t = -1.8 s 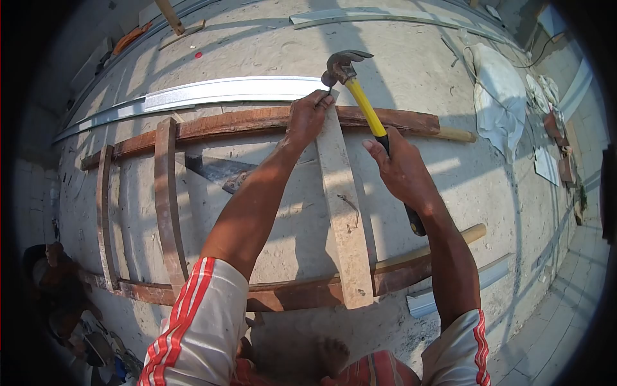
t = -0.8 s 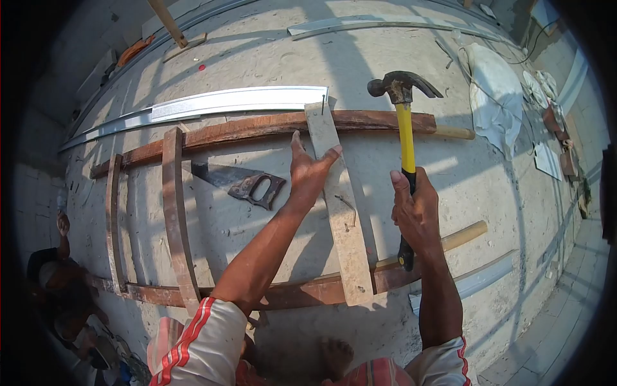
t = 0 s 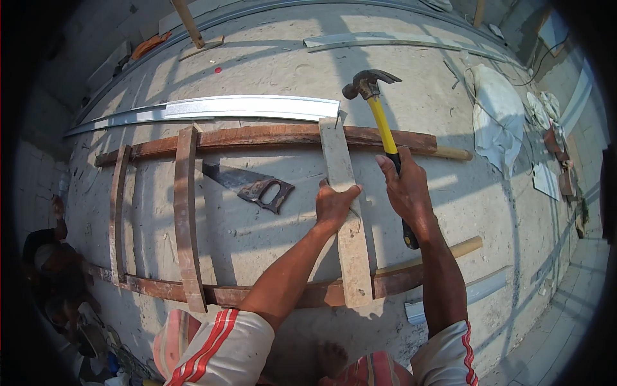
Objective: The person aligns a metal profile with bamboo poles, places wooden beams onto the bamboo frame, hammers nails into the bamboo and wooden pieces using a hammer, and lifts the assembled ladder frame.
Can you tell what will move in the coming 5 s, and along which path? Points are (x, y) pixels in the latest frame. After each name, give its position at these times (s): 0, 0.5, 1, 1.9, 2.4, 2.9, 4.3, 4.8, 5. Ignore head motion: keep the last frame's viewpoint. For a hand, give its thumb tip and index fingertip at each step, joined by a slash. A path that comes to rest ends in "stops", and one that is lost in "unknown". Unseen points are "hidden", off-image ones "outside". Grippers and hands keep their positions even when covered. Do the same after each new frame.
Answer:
yellow-handled claw hammer: (387, 138) (374, 143) (381, 134) (391, 102) (371, 125) (370, 129) (387, 112) (380, 146) (404, 60)
left hand: (356, 188)/(338, 185) (356, 191)/(335, 187) (357, 191)/(335, 188) (357, 188)/(335, 188) (356, 185)/(331, 186) (358, 190)/(331, 187) (356, 193)/(331, 189) (358, 201)/(331, 195) (356, 192)/(330, 190)
right hand: (380, 158)/(391, 163) (366, 156)/(384, 161) (371, 148)/(391, 153) (378, 118)/(395, 135) (365, 136)/(383, 147) (367, 145)/(385, 149) (376, 124)/(390, 144) (370, 164)/(382, 175) (386, 71)/(401, 96)

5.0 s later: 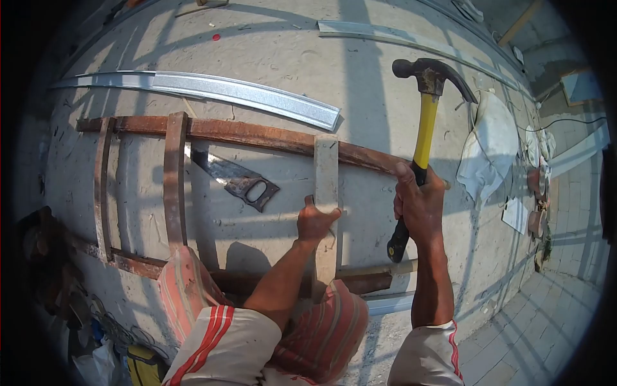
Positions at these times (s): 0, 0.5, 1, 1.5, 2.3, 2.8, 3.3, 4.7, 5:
yellow-handled claw hammer: (422, 150) (391, 177) (368, 193) (560, 209) (361, 190) (528, 166) (412, 161) (377, 306) (360, 306)
pale wooden plank: (327, 215) (326, 215) (327, 216) (326, 213) (327, 215) (327, 212) (326, 213) (324, 228) (324, 230)
left hand: (337, 211)/(313, 202) (338, 211)/(313, 202) (338, 217)/(312, 205) (339, 211)/(313, 202) (337, 211)/(314, 204) (337, 213)/(313, 206) (339, 211)/(315, 203) (319, 203)/(290, 188) (182, 207)/(168, 177)
right hand: (400, 162)/(404, 181) (371, 207)/(369, 207) (358, 198)/(364, 206) (492, 150)/(464, 151) (361, 199)/(365, 202) (573, 152)/(554, 147) (386, 177)/(391, 190) (356, 316)/(358, 323) (340, 315)/(345, 321)

